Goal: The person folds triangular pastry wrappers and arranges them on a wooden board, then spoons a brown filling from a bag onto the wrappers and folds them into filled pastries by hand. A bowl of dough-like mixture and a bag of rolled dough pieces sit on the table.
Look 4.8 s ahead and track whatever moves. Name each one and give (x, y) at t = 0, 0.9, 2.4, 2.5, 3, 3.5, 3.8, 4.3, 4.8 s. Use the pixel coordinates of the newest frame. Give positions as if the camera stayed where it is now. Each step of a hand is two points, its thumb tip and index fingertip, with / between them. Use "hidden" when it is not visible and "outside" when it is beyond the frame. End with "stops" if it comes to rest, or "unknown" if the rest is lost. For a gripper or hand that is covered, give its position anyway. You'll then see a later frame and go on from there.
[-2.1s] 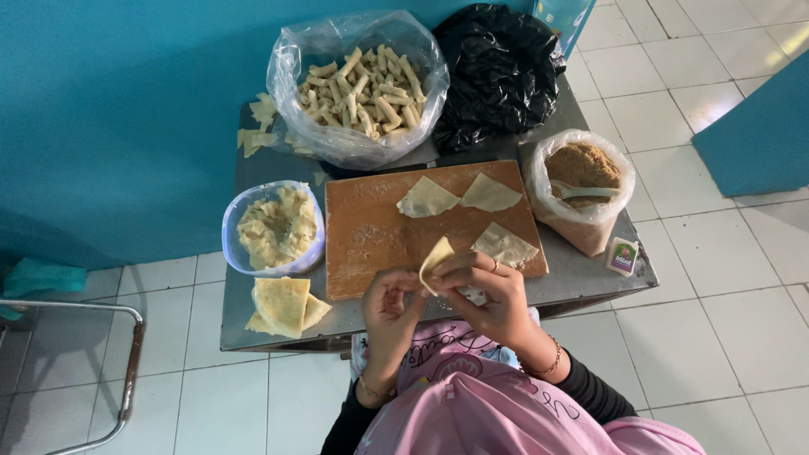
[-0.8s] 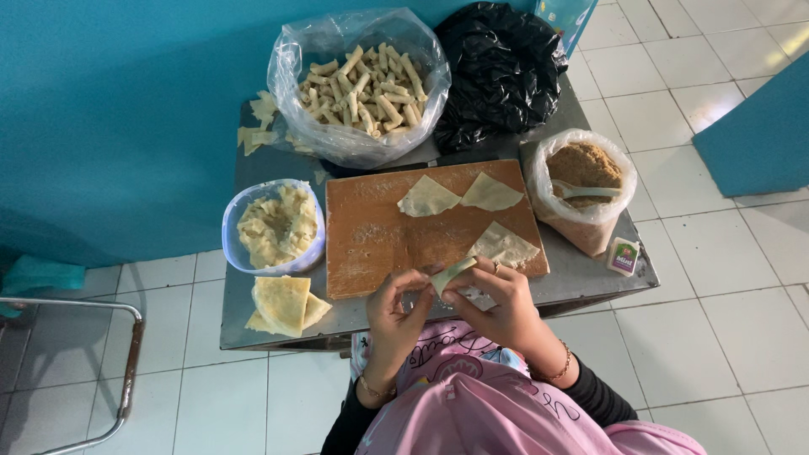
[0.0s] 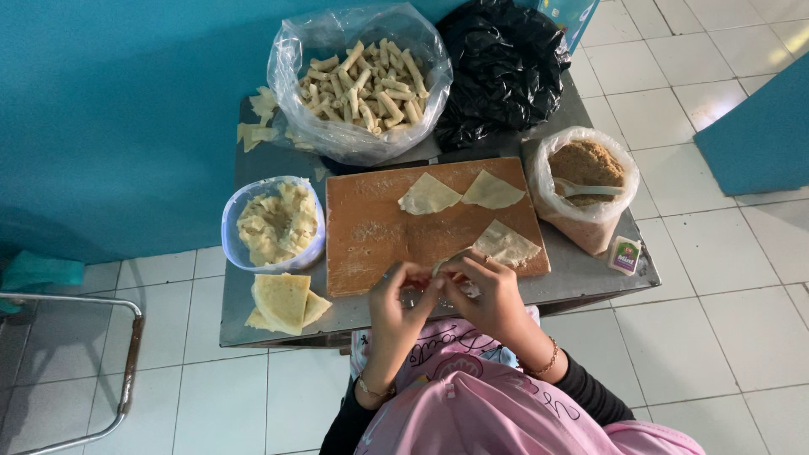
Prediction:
triangular pastry wrapper: (441, 268) (439, 258) (427, 255) (447, 258) (450, 285) (450, 272) (432, 262) (442, 268) (441, 268)
triangular pastry wrapper: (439, 269) (438, 260) (426, 257) (444, 261) (423, 285) (424, 270) (413, 266) (413, 274) (381, 269)
left hand: (439, 280)/(432, 276) (423, 283)/(423, 285) (435, 286)/(429, 283) (432, 287)/(425, 285) (404, 280)/(407, 280) (434, 270)/(433, 265) (422, 272)/(418, 265) (406, 273)/(406, 271) (361, 268)/(356, 264)
right hand: (448, 280)/(445, 270) (439, 289)/(439, 278) (438, 286)/(451, 283) (442, 290)/(453, 285) (464, 293)/(476, 287) (453, 268)/(453, 259) (433, 284)/(437, 253) (448, 270)/(458, 262) (455, 267)/(451, 254)

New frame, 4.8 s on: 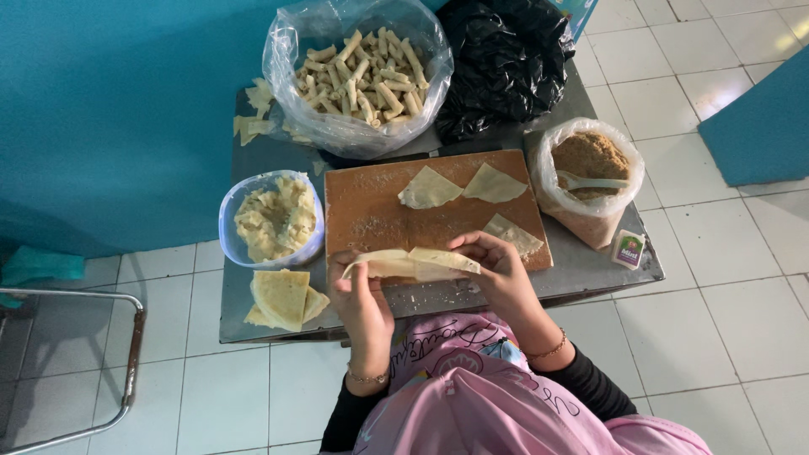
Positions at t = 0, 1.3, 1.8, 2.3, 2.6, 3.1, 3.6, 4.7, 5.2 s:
triangular pastry wrapper: (442, 264) (431, 237) (441, 243) stops
triangular pastry wrapper: (382, 264) (374, 261) (354, 268) (358, 263) (361, 251) stops
triangular pastry wrapper: (282, 297) (282, 297) (282, 297) (282, 297) (287, 295) (379, 271) (406, 285) (415, 268) (412, 279)
triangular pastry wrapper: hidden hidden hidden hidden (288, 295) (382, 271) (409, 285) (417, 265) (423, 278)
left hand: (361, 263)/(357, 258) (373, 256)/(370, 252) (353, 262)/(354, 260) (269, 284)/(246, 283) (273, 280)/(254, 278) (368, 271)/(362, 270) (398, 280)/(396, 279) (414, 285)/(397, 272) (402, 283)/(389, 287)
right hand: (456, 261)/(452, 248) (418, 262)/(430, 254) (377, 261)/(374, 248) (373, 242)/(376, 236) (370, 244)/(357, 209) (375, 292)/(379, 258) (417, 286)/(414, 274) (435, 270)/(430, 260) (444, 258)/(443, 255)

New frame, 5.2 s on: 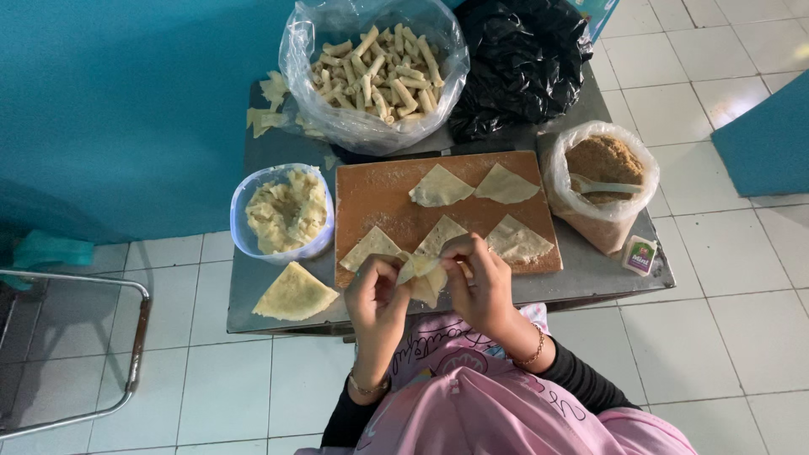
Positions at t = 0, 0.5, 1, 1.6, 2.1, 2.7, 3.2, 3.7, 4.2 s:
triangular pastry wrapper: (418, 277) (412, 272) (393, 250) (398, 194) (384, 197) stops
triangular pastry wrapper: (430, 277) (461, 261) (541, 235) (544, 238) (529, 239) (288, 292) (312, 292) stops
left hand: (408, 281)/(396, 285) (386, 271)/(376, 288) (388, 250)/(370, 230) (370, 196)/(374, 177) (352, 189)/(356, 182) (150, 351)/(155, 350) (273, 249)/(222, 226) (281, 247)/(227, 222) (308, 249)/(286, 232)
right hand: (451, 257)/(451, 254) (500, 243)/(502, 240) (578, 231)/(578, 229) (572, 232)/(573, 230) (552, 232)/(552, 232) (307, 305)/(297, 289) (266, 208)/(275, 181) (259, 213)/(277, 187) (351, 198)/(350, 199)

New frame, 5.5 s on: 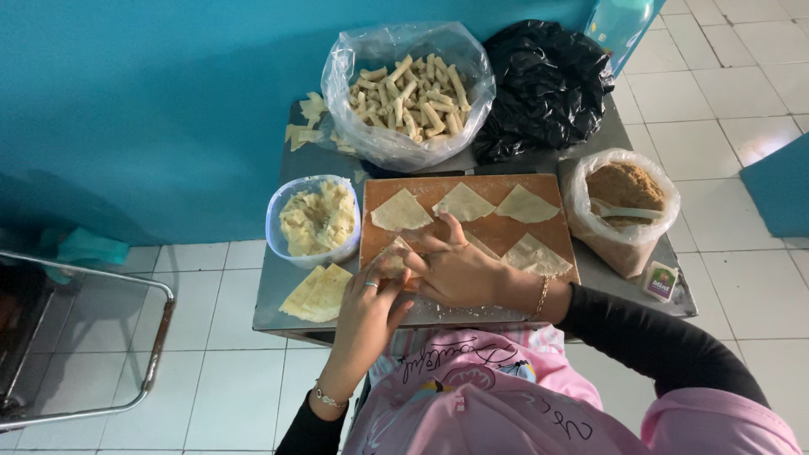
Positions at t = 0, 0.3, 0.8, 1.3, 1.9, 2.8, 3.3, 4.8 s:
left hand: (411, 301)/(406, 268) (410, 301)/(406, 269) (450, 301)/(442, 265) (479, 300)/(467, 269) (476, 300)/(467, 270) (531, 307)/(529, 272) (529, 302)/(531, 271) (527, 250)/(517, 222)
right hand: (414, 285)/(394, 254) (409, 275)/(411, 251) (493, 249)/(488, 211) (482, 271)/(473, 232) (471, 303)/(467, 260) (560, 266)/(560, 225) (531, 290)/(536, 237) (518, 231)/(510, 199)

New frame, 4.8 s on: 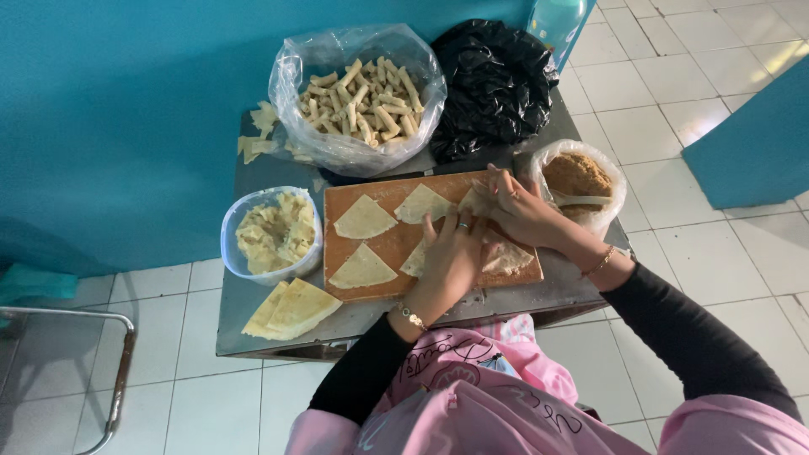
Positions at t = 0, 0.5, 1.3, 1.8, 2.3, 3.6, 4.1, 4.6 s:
left hand: (494, 243)/(482, 216) (485, 236)/(478, 225) (461, 231)/(465, 227) (461, 232)/(466, 229) (488, 272)/(486, 247) (491, 301)/(495, 281) (491, 299)/(494, 284) (492, 301)/(492, 288)
right hand: (484, 225)/(473, 194) (498, 234)/(492, 217) (495, 216)/(496, 187) (489, 219)/(492, 190) (485, 212)/(485, 186) (279, 231)/(289, 217) (277, 236)/(280, 231) (275, 227)/(271, 195)

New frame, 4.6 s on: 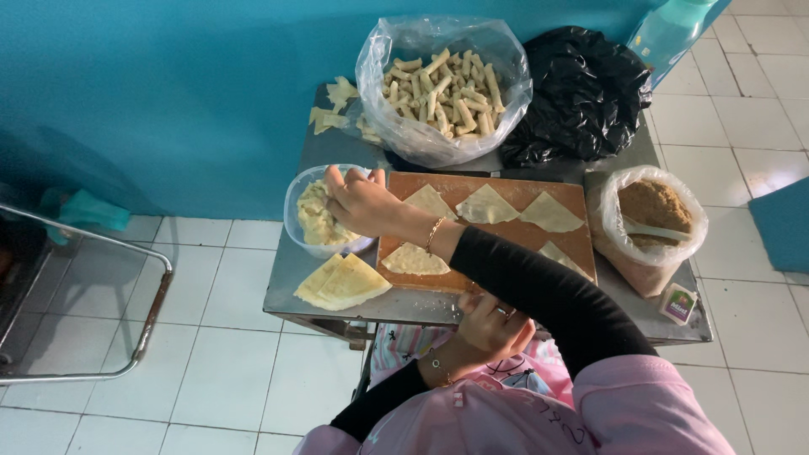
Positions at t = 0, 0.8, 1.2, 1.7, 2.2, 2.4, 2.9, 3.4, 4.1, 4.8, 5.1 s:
left hand: (526, 318)/(529, 305) (517, 304)/(517, 289) (482, 240)/(475, 222) (478, 237)/(473, 222) (479, 238)/(478, 220) (477, 238)/(476, 219) (480, 238)/(478, 218) (480, 242)/(476, 219) (441, 249)/(431, 225) stops
right hand: (325, 201)/(327, 170) (475, 154)/(460, 146) (493, 187)/(497, 175) (489, 234)/(470, 213) (500, 227)/(484, 194) (492, 227)/(484, 210) (517, 206)/(498, 181) (509, 208)/(494, 180) (448, 210)/(426, 183) (452, 210)/(425, 187) (485, 207)/(470, 200)

